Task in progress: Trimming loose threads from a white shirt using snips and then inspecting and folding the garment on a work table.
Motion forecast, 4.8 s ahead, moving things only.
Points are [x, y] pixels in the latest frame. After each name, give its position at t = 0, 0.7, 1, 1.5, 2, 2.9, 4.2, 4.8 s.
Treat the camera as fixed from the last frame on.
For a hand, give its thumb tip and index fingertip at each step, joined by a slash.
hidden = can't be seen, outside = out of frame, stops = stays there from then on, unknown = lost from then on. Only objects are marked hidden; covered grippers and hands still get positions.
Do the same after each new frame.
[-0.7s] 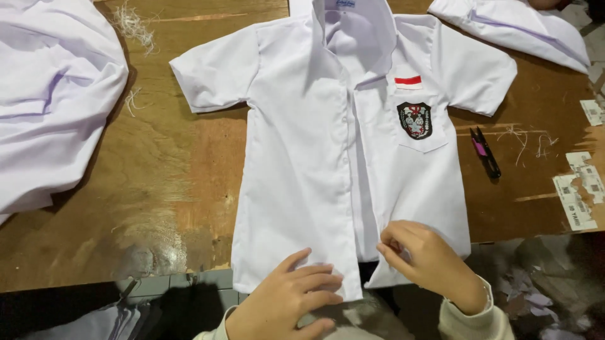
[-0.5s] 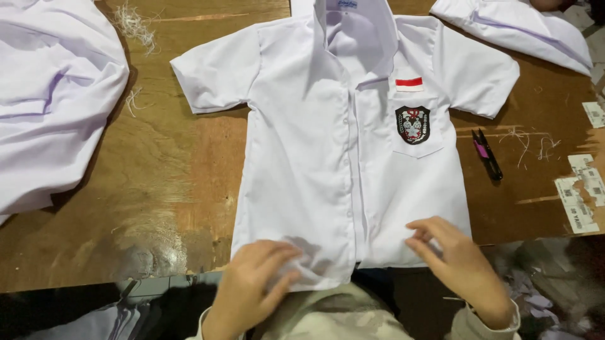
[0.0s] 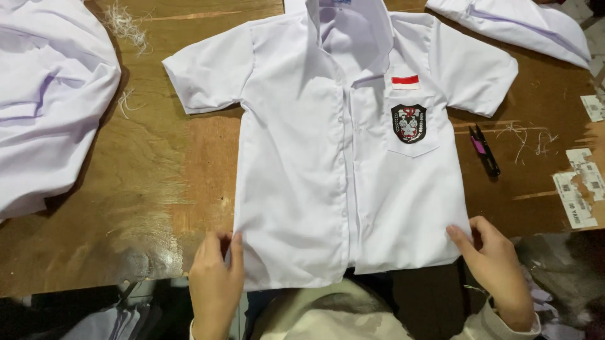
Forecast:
white short-sleeved shirt with crest badge: [344, 142] [344, 158] [344, 158] [339, 148] stops
left hand: [238, 239]/[231, 245] [233, 292]/[215, 249] [284, 118]/[277, 116] [324, 64]/[327, 58] [322, 66]/[325, 63] [322, 40]/[319, 20] [231, 63]/[224, 53] [252, 45]/[251, 35]
right hand: [451, 226]/[467, 248] [478, 235]/[493, 209] [402, 118]/[418, 92] [365, 23]/[365, 26] [340, 60]/[337, 49] [395, 31]/[402, 11] [358, 36]/[371, 10] [359, 32]/[370, 27]

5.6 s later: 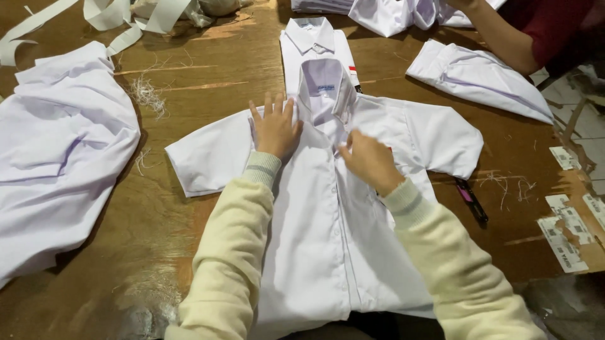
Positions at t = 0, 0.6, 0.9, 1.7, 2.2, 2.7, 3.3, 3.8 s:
white short-sleeved shirt with crest badge: [333, 193] [333, 202] [335, 201] [335, 211] [334, 214] [337, 250] stops
left hand: [301, 122]/[292, 102] [349, 144]/[332, 136] [332, 117]/[328, 113] [234, 244]/[216, 253] [244, 265]/[236, 266] [259, 334]/[246, 301] [275, 299]/[274, 273] [286, 290]/[285, 270]
right hand: [339, 149]/[351, 147] [350, 240]/[357, 245] [357, 258]/[356, 245] [455, 260]/[470, 242] [441, 237]/[444, 237] [463, 283]/[463, 279] [369, 276]/[371, 240] [226, 239]/[216, 212]

